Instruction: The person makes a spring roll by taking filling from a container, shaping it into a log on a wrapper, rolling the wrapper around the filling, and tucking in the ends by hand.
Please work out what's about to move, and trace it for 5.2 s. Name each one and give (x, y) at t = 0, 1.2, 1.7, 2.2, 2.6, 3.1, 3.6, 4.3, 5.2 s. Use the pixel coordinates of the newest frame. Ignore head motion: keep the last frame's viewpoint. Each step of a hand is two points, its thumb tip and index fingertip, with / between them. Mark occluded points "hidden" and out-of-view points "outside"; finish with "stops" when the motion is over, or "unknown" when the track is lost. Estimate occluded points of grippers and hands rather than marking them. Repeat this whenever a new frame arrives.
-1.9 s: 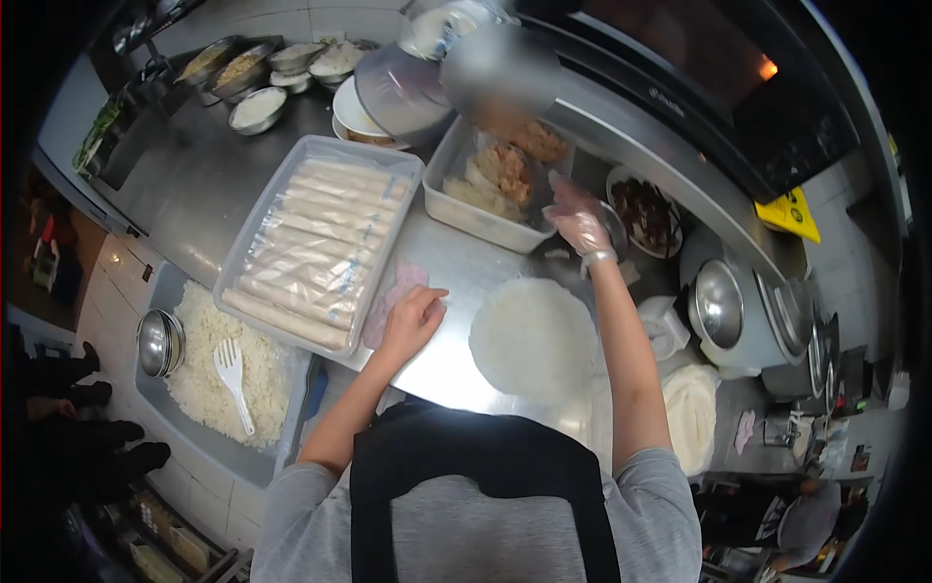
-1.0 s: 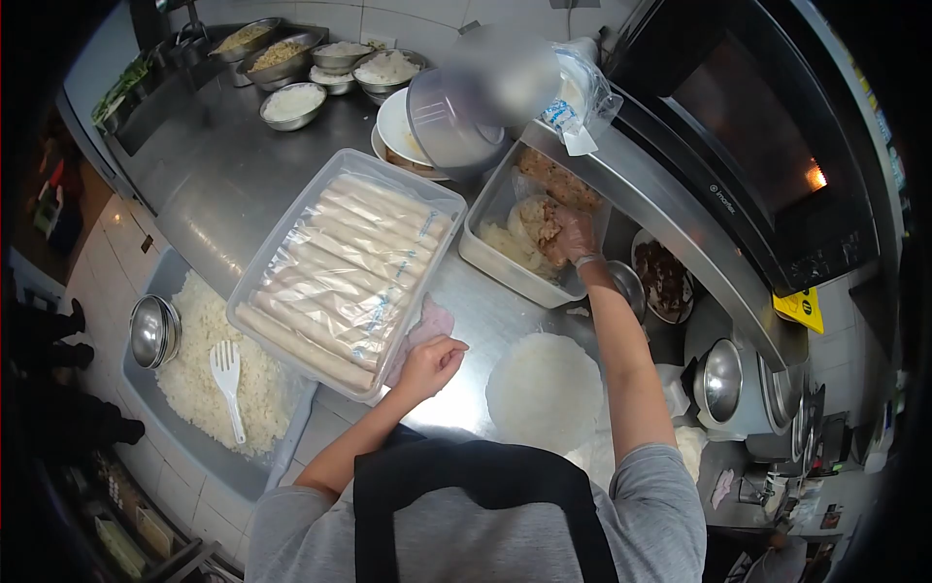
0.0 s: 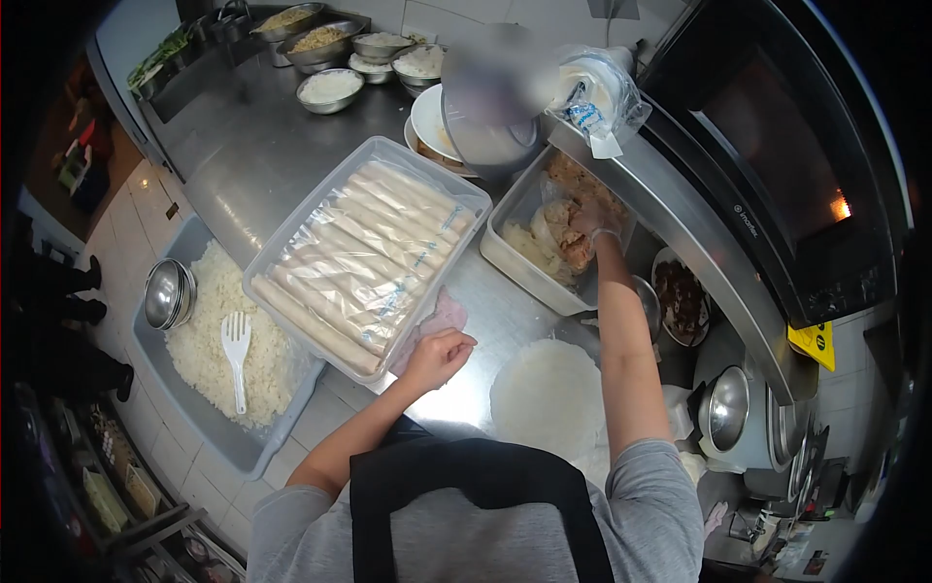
portion of pink meat filling: hidden hidden hidden hidden hidden hidden (610, 242) (729, 402) (710, 409)
right hand: (580, 211)/(581, 204) (565, 205)/(569, 201) (564, 230)/(575, 229) (565, 230)/(578, 221) (565, 213)/(569, 206) (569, 241)/(569, 234) (612, 237)/(615, 225) (738, 402)/(738, 392) (740, 412)/(742, 408)

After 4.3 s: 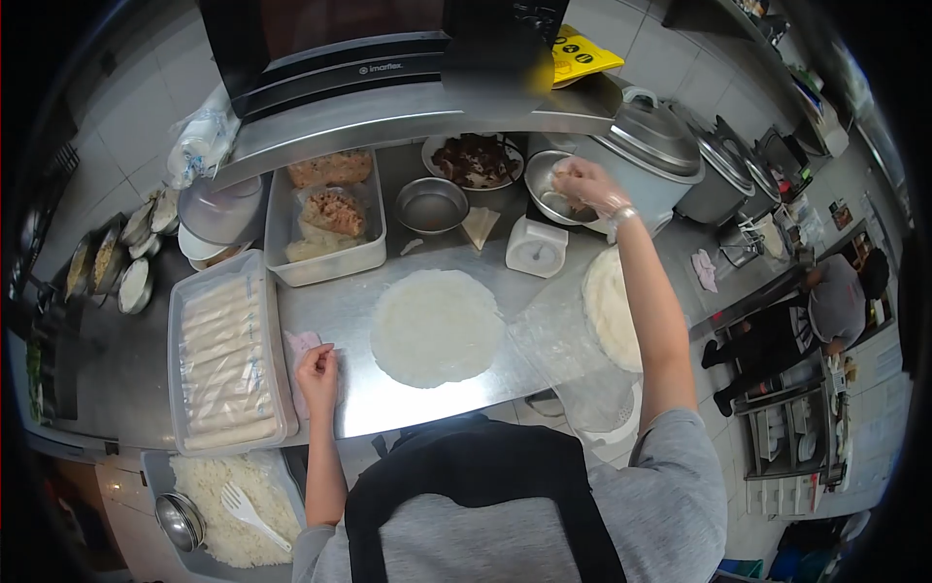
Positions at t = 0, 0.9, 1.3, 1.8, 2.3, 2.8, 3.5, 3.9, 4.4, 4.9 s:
portion of pink meat filling: (565, 181) (559, 202) stops
right hand: (560, 171)/(558, 166) (571, 177)/(572, 172) (572, 163)/(569, 174) (567, 177)/(570, 171) (575, 155)/(577, 167) (577, 161)/(579, 172) (575, 169)/(577, 165) (589, 150)/(580, 163) (573, 158)/(583, 167) (573, 192)/(578, 184)

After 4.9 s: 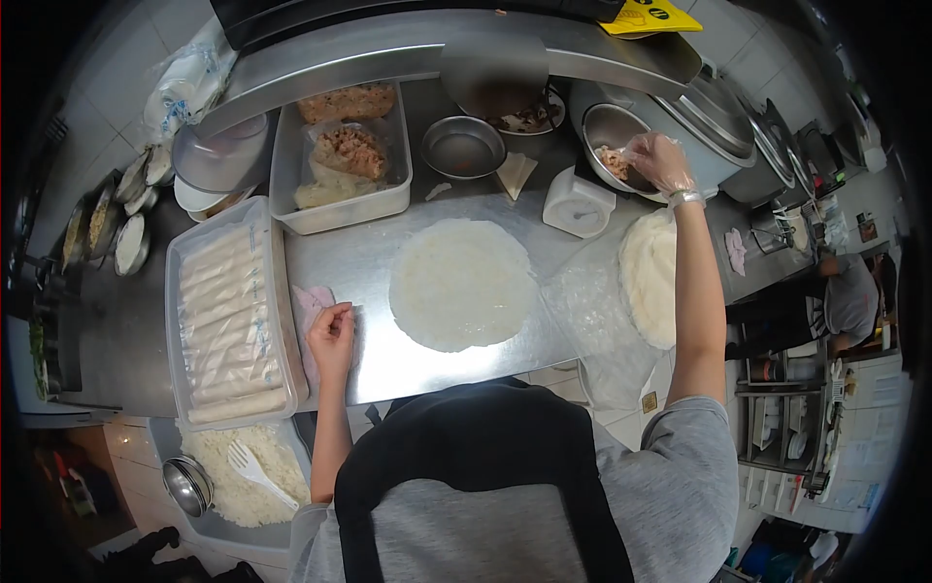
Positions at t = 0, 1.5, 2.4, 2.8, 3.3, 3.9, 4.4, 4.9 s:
left hand: (349, 309)/(349, 302) (328, 212)/(321, 198) (341, 248)/(335, 229) (353, 264)/(347, 246) (340, 325)/(334, 309) (344, 360)/(337, 344) (433, 331)/(433, 310) (472, 308)/(474, 289)
right hand: (628, 154)/(633, 146) (360, 126)/(367, 110) (363, 108)/(366, 80) (367, 124)/(366, 97) (372, 146)/(382, 131) (386, 110)/(378, 122) (677, 119)/(632, 117) (749, 176)/(708, 155)

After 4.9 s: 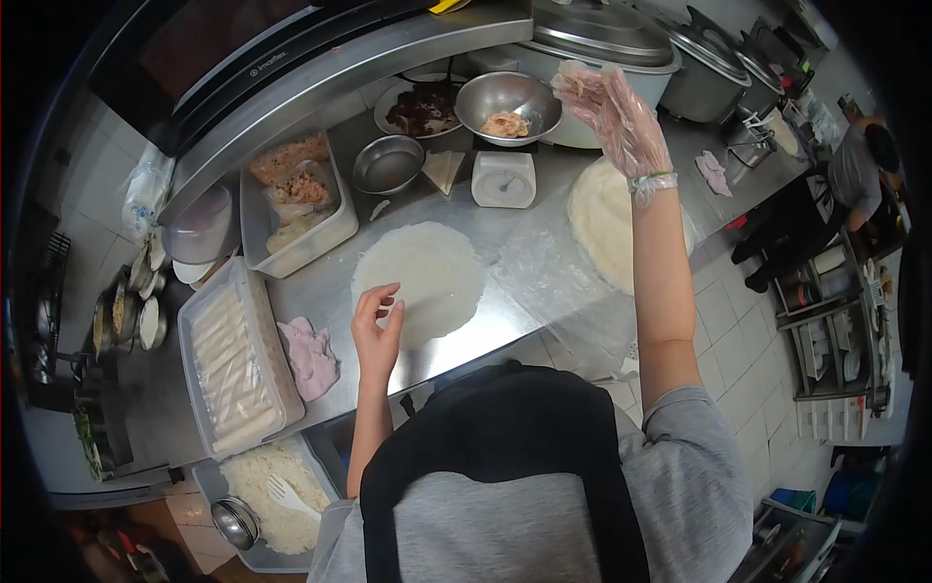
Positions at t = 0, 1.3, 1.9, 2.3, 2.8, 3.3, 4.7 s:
portion of pink meat filling: (505, 125) (498, 129) (563, 159) (529, 228) (442, 236) (411, 297) (392, 295)
left hand: (400, 300)/(398, 283) (477, 123)/(462, 105) (476, 110)/(469, 109) (426, 139)/(417, 140) (396, 326)/(394, 310) (404, 363)/(398, 343) (403, 365)/(399, 344)
right hand: (616, 66)/(572, 70) (492, 132)/(494, 107) (580, 141)/(554, 124) (518, 220)/(521, 209) (440, 232)/(425, 214) (394, 267)/(394, 254) (395, 312)/(383, 295)

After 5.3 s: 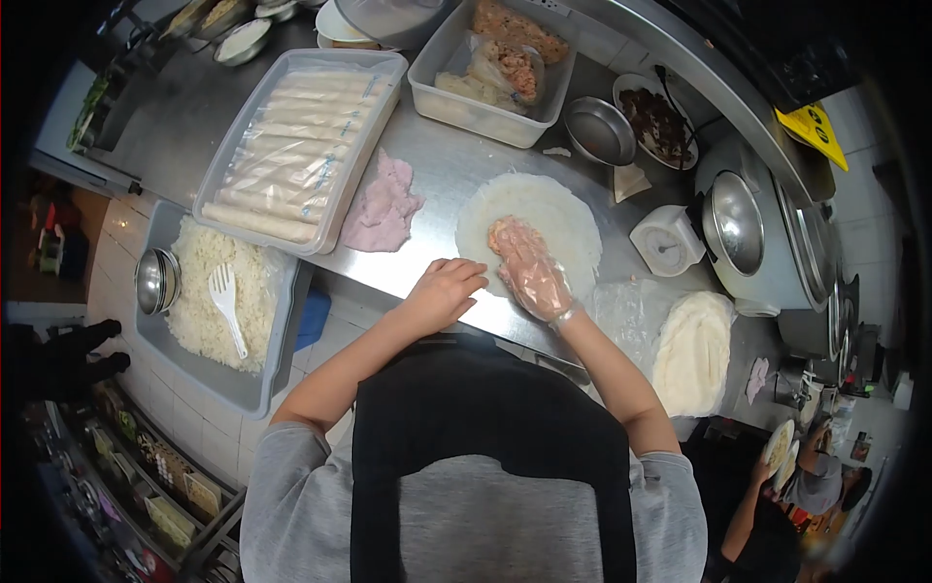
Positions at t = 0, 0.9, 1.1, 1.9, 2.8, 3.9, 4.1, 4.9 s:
portion of pink meat filling: (508, 238) (502, 233) (499, 229) (498, 226) (491, 225) (504, 229) stops
right hand: (506, 265)/(503, 228) (490, 239)/(499, 219) (490, 239)/(496, 211) (499, 240)/(507, 214) (493, 246)/(507, 206) (512, 249)/(525, 222) (511, 244)/(521, 221) (523, 258)/(533, 230)

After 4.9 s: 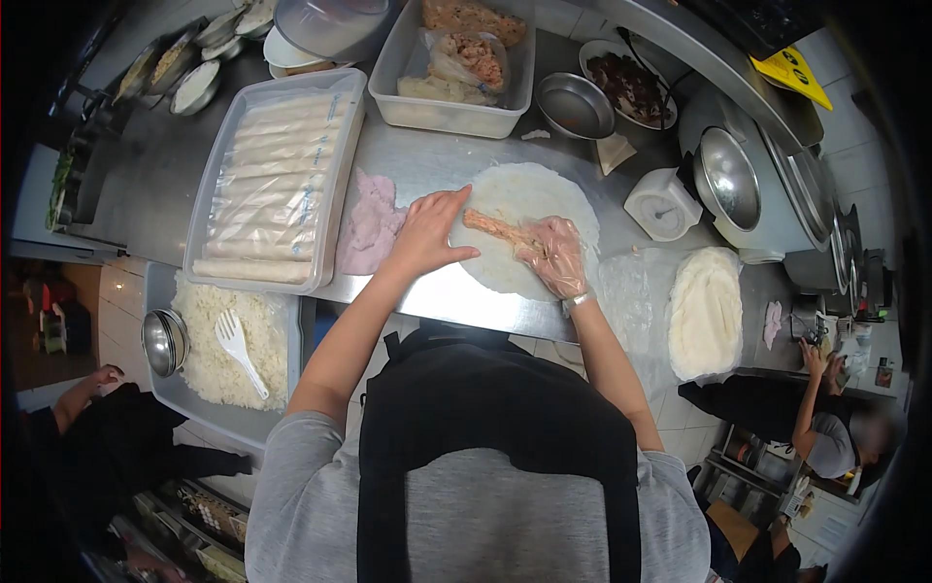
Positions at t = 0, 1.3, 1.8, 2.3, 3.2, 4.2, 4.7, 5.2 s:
right hand: (521, 250)/(526, 221) (523, 245)/(528, 222) (539, 254)/(541, 222) (534, 248)/(537, 227) (544, 257)/(555, 230) (560, 256)/(564, 232) (551, 253)/(559, 238) (564, 261)/(573, 226)

